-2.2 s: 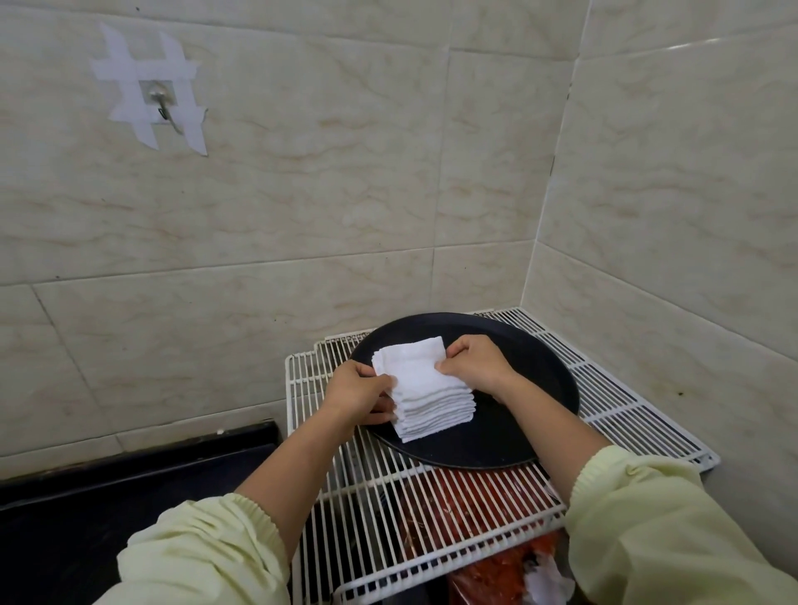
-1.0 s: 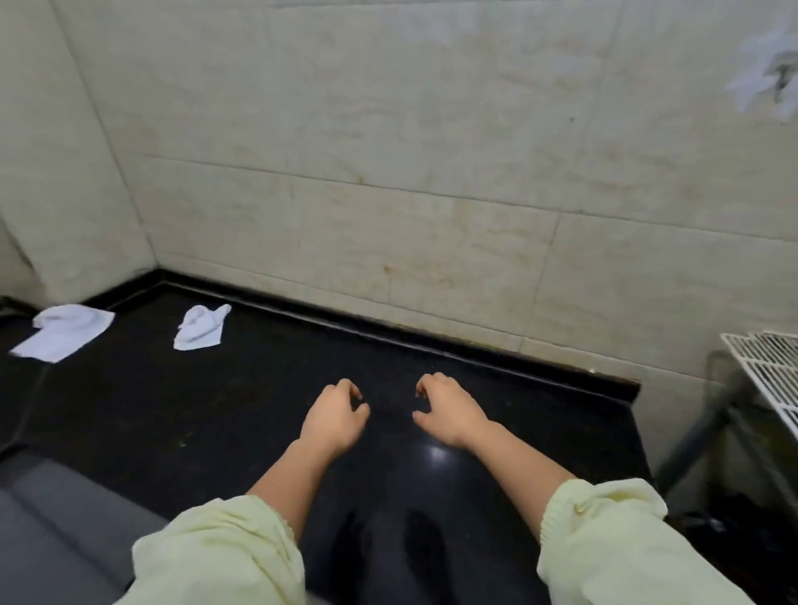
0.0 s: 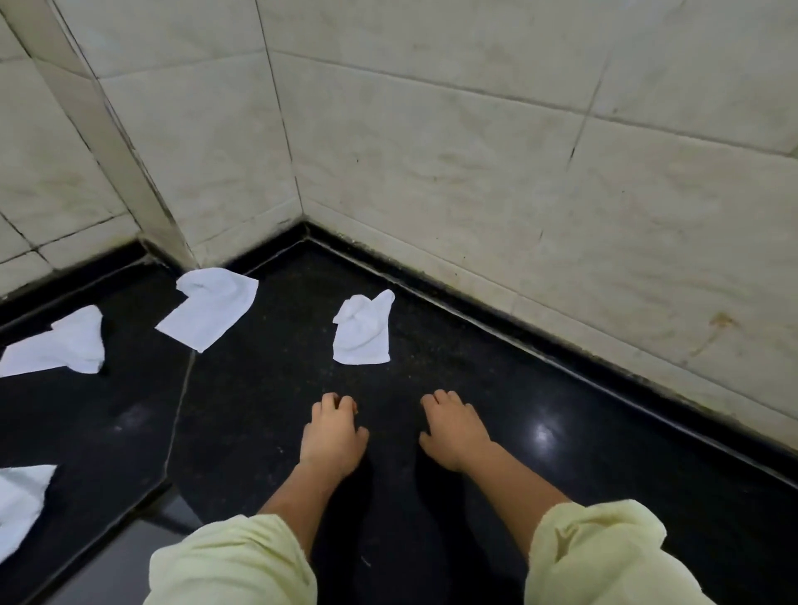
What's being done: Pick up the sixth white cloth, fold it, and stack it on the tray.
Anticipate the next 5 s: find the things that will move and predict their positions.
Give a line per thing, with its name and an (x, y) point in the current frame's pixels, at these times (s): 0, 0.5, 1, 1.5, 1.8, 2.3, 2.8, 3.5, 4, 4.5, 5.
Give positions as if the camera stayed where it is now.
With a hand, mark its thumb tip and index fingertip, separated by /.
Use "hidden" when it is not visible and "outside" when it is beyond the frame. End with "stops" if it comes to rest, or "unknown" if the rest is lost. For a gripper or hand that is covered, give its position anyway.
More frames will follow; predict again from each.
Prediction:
small white cloth: (363, 329) (363, 329) (359, 323) (378, 345) (406, 381) (470, 389) (458, 514) (458, 521) (457, 514) stops
left hand: (363, 421)/(354, 403) (335, 362)/(340, 342) (341, 350)/(343, 344) (336, 333)/(341, 339) (342, 341)/(349, 351) (399, 353)/(404, 347) (377, 520)/(383, 512) (404, 481)/(403, 479) (402, 461)/(398, 462) (445, 527)/(430, 509) (406, 533)/(399, 510)
right hand: (420, 427)/(422, 399) (369, 359)/(376, 343) (364, 340)/(371, 347) (391, 319)/(398, 327) (447, 336)/(458, 342) (555, 386)/(554, 390) (540, 561)/(539, 555) (535, 525)/(536, 521) (532, 496)/(539, 503) (487, 530)/(492, 537) (518, 558)/(531, 568)

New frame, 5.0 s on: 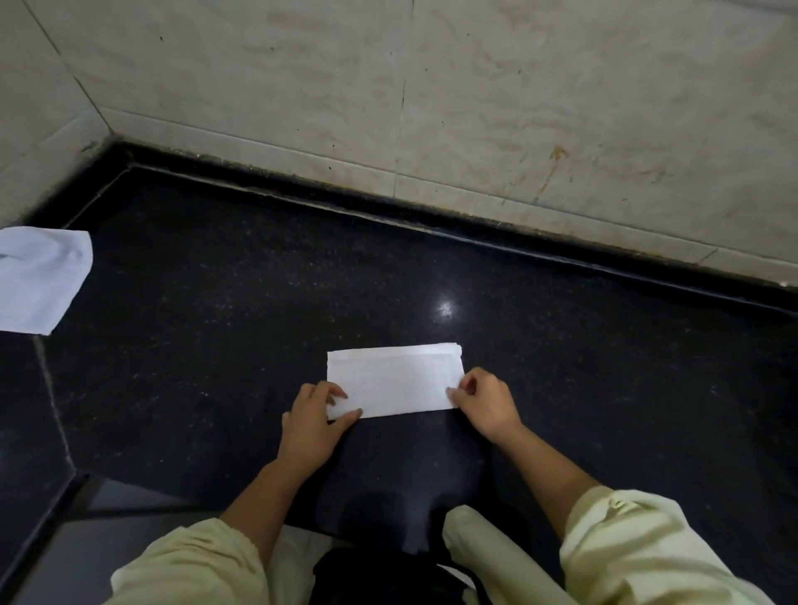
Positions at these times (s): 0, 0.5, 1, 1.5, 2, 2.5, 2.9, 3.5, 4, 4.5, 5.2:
small white cloth: (394, 379) (394, 380) (394, 381) (363, 383) (351, 383) (351, 382) (360, 387) (367, 395) (424, 393) (634, 471) outside
left hand: (359, 410)/(347, 396) (343, 407)/(339, 395) (348, 412)/(336, 389) (347, 412)/(337, 388) (322, 399)/(333, 389) (330, 393)/(331, 389) (320, 391)/(314, 394) (346, 402)/(342, 407) (402, 399)/(407, 397) (596, 467)/(606, 423) outside
right hand: (451, 389)/(462, 392) (448, 385)/(462, 376) (448, 372)/(451, 372) (371, 372)/(380, 365) (349, 393)/(346, 385) (352, 388)/(344, 389) (406, 381)/(403, 382) (388, 391)/(386, 391) (443, 405)/(430, 386) (664, 476)/(650, 450) outside

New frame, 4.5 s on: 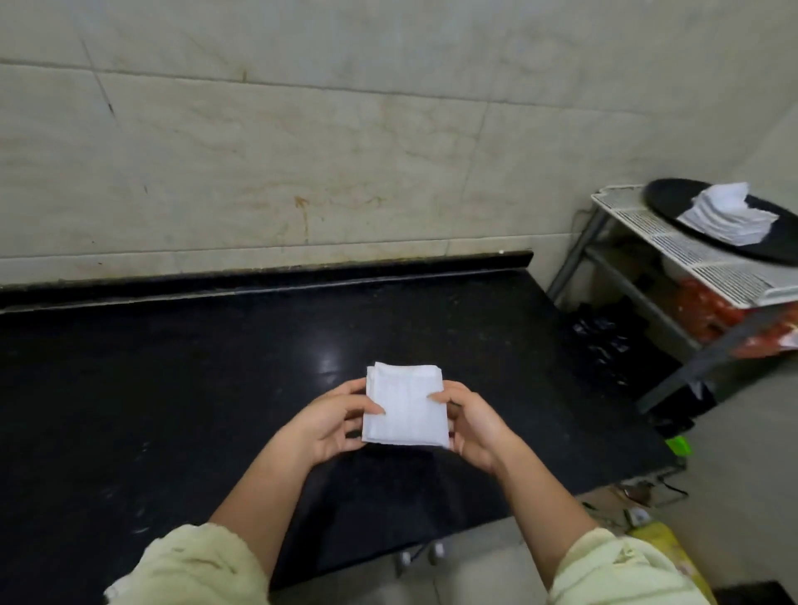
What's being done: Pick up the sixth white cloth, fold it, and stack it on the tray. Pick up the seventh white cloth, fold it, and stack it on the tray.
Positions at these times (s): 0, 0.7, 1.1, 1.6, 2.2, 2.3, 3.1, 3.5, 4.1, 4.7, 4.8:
small white cloth: (405, 405) (734, 295) outside outside outside outside outside outside hidden hidden hidden
left hand: (381, 416)/(386, 382) (693, 289)/(692, 271) (773, 212)/(765, 200) outside/(791, 155) (783, 195)/(784, 205) (776, 200)/(784, 204) (795, 176)/(781, 182) (694, 194)/(679, 200) (464, 413)/(436, 411) (96, 557)/(49, 562) (17, 566)/outside
right hand: (431, 401)/(424, 388) (744, 292)/(728, 280) outside outside (791, 205)/(792, 205) (785, 208)/(789, 206) (794, 187)/(796, 184) (736, 181)/(724, 176) (509, 370)/(483, 344) (180, 490)/(140, 462) (115, 493)/(76, 465)

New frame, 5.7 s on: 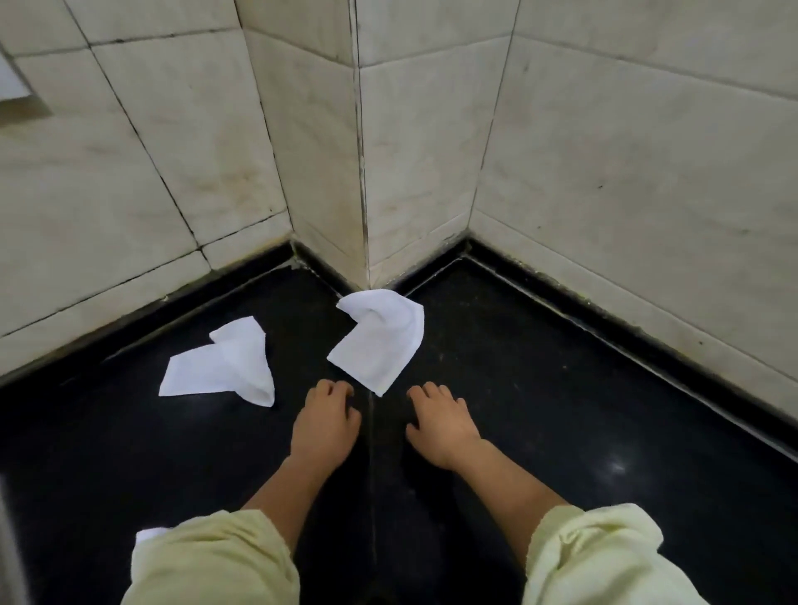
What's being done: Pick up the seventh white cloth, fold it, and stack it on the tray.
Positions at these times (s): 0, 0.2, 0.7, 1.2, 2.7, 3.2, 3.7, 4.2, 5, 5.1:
white hemmed cloth: (380, 338) (380, 338) (382, 333) (418, 353) outside (617, 602) (609, 588) stops
left hand: (353, 401)/(350, 387) (333, 381)/(327, 350) (342, 355)/(341, 349) (371, 356)/(376, 359) outside (539, 556)/(550, 535) (536, 534)/(544, 515) (599, 592)/(572, 557) outside/(537, 547) outside/(536, 544)
right hand: (409, 420)/(409, 391) (382, 394)/(387, 374) (373, 378)/(379, 377) (461, 346)/(458, 346) outside outside (704, 577)/outside outside outside outside

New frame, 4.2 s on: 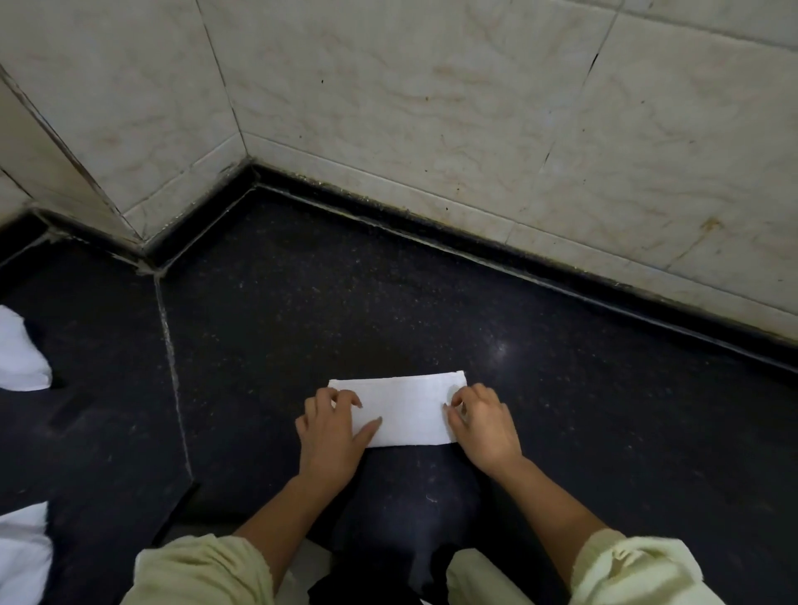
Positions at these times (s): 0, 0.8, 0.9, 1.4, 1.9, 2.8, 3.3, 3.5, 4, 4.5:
white hemmed cloth: (400, 409) (398, 414) (398, 414) (384, 413) (354, 415) (357, 417) (361, 418) (366, 416) (430, 394) (672, 507)
left hand: (376, 414)/(358, 399) (360, 440)/(334, 404) (359, 435)/(331, 402) (347, 438)/(324, 403) (339, 428)/(324, 401) (313, 403)/(320, 402) (344, 405)/(333, 427) (353, 417)/(348, 420) (412, 393)/(418, 380) (635, 483)/(635, 456)
right hand: (448, 401)/(454, 400) (457, 412)/(465, 414) (458, 404)/(465, 409) (430, 391)/(439, 390) (351, 411)/(360, 414) (384, 399)/(380, 403) (388, 412)/(396, 416) (384, 407)/(390, 406) (453, 401)/(452, 387) (701, 531)/(701, 496)

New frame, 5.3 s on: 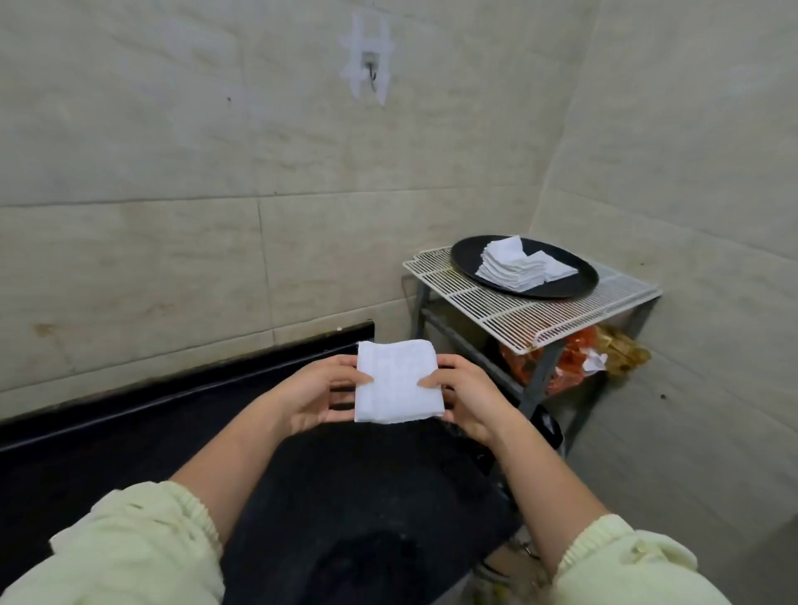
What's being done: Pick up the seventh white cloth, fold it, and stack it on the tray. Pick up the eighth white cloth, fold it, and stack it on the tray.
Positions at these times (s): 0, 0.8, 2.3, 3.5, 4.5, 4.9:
white hemmed cloth: (398, 382) (539, 230) (576, 247) (588, 246) hidden hidden
left hand: (371, 382)/(378, 364) (510, 238)/(509, 232) (537, 257)/(530, 250) (379, 306)/(372, 300) unknown
right hand: (421, 385)/(420, 361) (542, 242)/(532, 235) (561, 260)/(563, 254) (417, 298)/(408, 288) outside unknown

